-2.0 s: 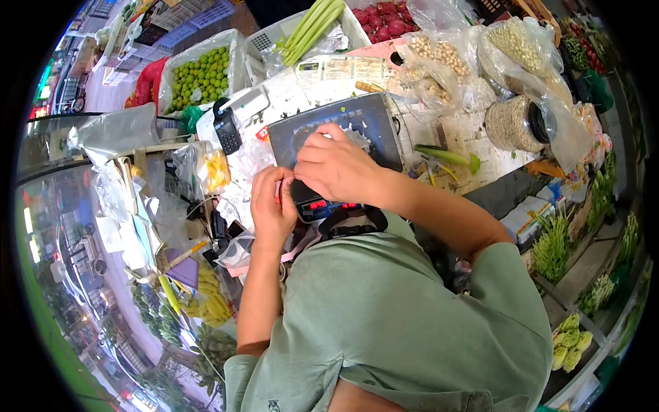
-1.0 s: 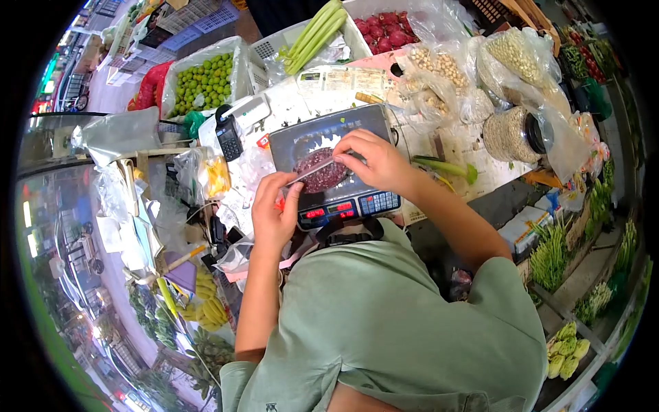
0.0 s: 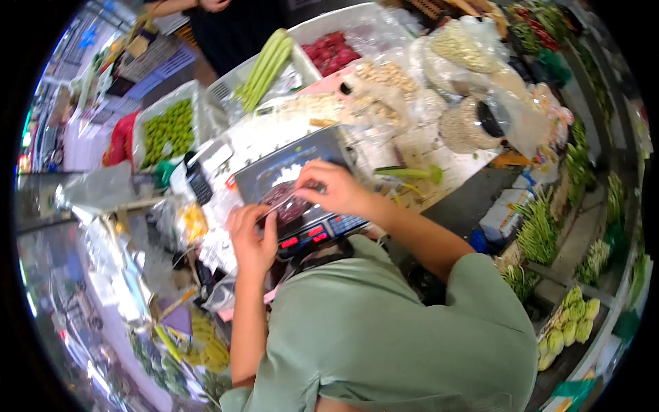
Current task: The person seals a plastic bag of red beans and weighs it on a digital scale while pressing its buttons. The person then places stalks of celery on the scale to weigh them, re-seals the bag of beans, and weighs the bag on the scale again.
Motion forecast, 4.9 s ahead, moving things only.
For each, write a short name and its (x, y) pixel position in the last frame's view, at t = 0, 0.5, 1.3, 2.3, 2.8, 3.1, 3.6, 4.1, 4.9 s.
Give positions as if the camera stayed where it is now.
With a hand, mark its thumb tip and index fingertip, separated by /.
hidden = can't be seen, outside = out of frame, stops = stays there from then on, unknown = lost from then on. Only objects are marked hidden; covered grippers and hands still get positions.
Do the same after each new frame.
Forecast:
full zip bag of red beans: (285, 202) (288, 206) (298, 201) (298, 208) (293, 206) (291, 209) (276, 208) (280, 206) (280, 189)
left hand: (272, 215)/(266, 211) (287, 206)/(285, 205) (294, 203)/(291, 200) (300, 197)/(296, 195) (289, 206)/(284, 202) (284, 205)/(283, 201) (241, 226)/(238, 224) (280, 224)/(259, 200) (267, 204)/(228, 181)
right hand: (299, 195)/(301, 187) (301, 204)/(299, 197) (358, 137)/(360, 124) (308, 193)/(301, 188) (303, 197)/(299, 192) (297, 201)/(298, 195) (297, 193)/(297, 188) (293, 219)/(283, 178) (286, 219)/(285, 187)

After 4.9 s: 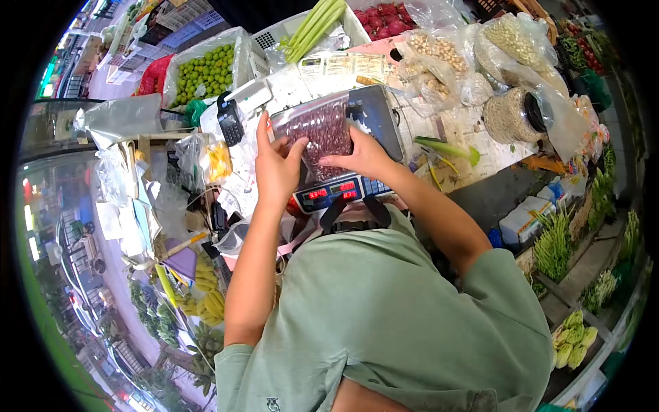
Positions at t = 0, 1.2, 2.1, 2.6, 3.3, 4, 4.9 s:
full zip bag of red beans: (318, 136) (336, 141) (336, 141) (336, 141) (330, 136) (418, 109) (432, 111)
left hand: (307, 143)/(269, 114) (301, 279)/(300, 278) (292, 283)/(294, 283) (292, 284)/(294, 283) (289, 282)/(288, 280) (298, 280)/(298, 280) (294, 268)/(294, 269)
right hand: (323, 163)/(327, 131) (398, 169)/(399, 161) (377, 185)/(403, 159) (393, 175)/(397, 159) (323, 158)/(359, 113) (408, 127)/(444, 91) (332, 54)/(338, 46)

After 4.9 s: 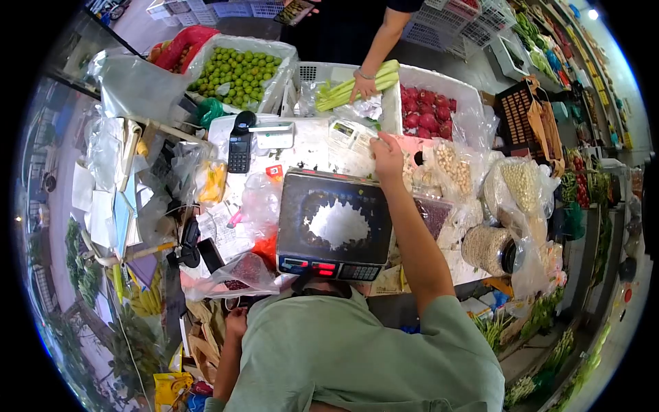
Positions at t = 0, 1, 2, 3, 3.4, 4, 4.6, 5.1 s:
bunch of celery stalks: (355, 88) (355, 88) (327, 205) (335, 225) stops
left hand: (246, 308)/(245, 307) (348, 118)/(321, 98) (342, 264)/(327, 211) (320, 338)/(330, 334) (263, 319)/(265, 312) (267, 324)/(268, 314) (252, 330)/(251, 325) (237, 321)/(235, 321)
right hand: (371, 140)/(379, 132) (419, 165)/(379, 153) (358, 230)/(376, 213) (362, 278)/(387, 258) (369, 268)/(389, 255) (374, 271)/(384, 257) stops

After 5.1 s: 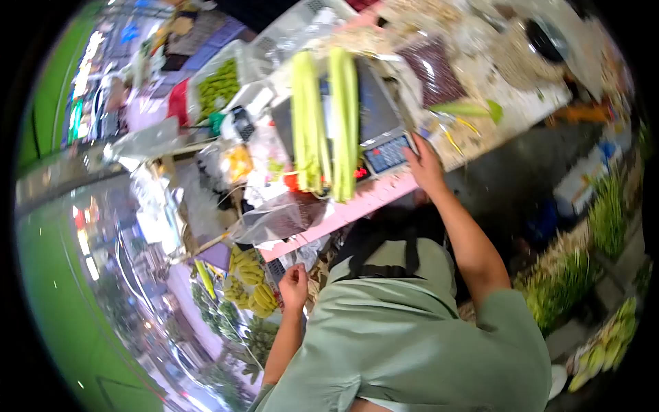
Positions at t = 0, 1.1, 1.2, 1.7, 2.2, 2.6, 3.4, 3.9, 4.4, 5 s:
partly filled zip bag of red beans: (282, 218) (294, 216) (296, 216) (291, 223) (287, 222) (295, 220) (299, 221) (288, 222) (283, 223) (277, 228)
left hand: (302, 266)/(303, 267) (244, 244)/(239, 236) (252, 243)/(246, 234) (244, 252)/(242, 248) (237, 236)/(236, 236) (253, 235)/(247, 228) (264, 232)/(263, 229) (258, 233)/(255, 230) (259, 237)/(257, 235) (246, 235)/(244, 236)
right hand: (404, 149)/(412, 133) (286, 222)/(279, 215) (282, 221)/(279, 216) (282, 234)/(279, 230) (276, 226)/(277, 220) (285, 218)/(288, 212) (286, 224)/(284, 218) (282, 228)/(280, 225) (280, 233)/(279, 231) (277, 231)/(277, 226)

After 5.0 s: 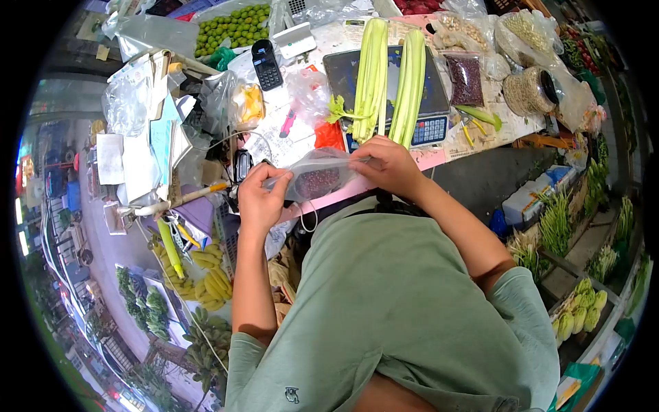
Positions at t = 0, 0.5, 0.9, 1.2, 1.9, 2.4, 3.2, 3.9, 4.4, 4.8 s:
clear plastic carrier bag: hidden hidden hidden hidden hidden hidden (257, 90) (287, 106) (281, 105) (262, 156)
left hand: (287, 175)/(282, 177) (279, 183)/(276, 178) (296, 187)/(293, 184) (315, 190)/(311, 185) (299, 203)/(299, 203) (278, 214)/(275, 210) (274, 219)/(271, 216) (270, 152)/(269, 146) (218, 158)/(215, 145) (210, 200)/(214, 194)
right hand: (354, 168)/(356, 162) (362, 161)/(363, 156) (356, 169)/(357, 163) (342, 183)/(338, 175) (355, 182)/(355, 176) (316, 123)/(310, 116) (287, 40)/(285, 55) (280, 171)/(275, 170) (311, 116)/(308, 67) (401, 54)/(431, 55)

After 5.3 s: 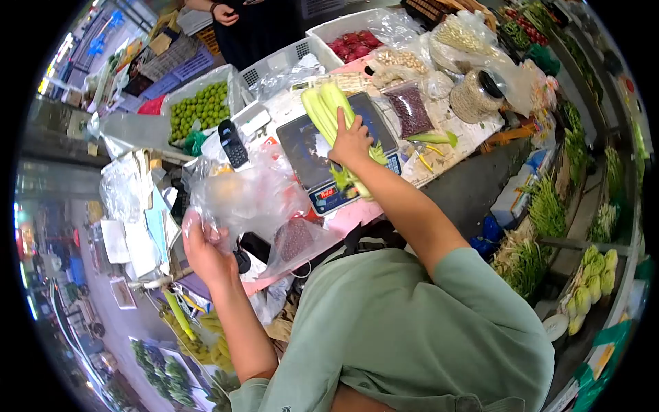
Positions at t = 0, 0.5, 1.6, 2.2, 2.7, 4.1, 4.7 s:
bunch of celery stalks: (341, 134) (412, 186) (337, 141) (348, 145) (388, 111) (283, 19) (283, 19)
clear plastic carrier bag: (245, 198) (297, 124) (338, 140) (337, 134) (351, 112) (280, 16) (280, 16)
clear plastic carrier bag: hidden hidden hidden hidden (254, 175) (245, 159) (316, 171)
left hand: (193, 218)/(195, 208) (254, 117)/(237, 116) (327, 184)/(328, 193) (367, 166)/(359, 158) (314, 222)/(311, 210) (222, 175)/(229, 170) (251, 188)/(247, 184)
right hand: (328, 153)/(345, 109) (429, 209)/(407, 158) (352, 126)/(381, 102) (357, 184)/(352, 170) (364, 55)/(364, 64) (286, 36)/(288, 19) (351, 152)/(339, 138)

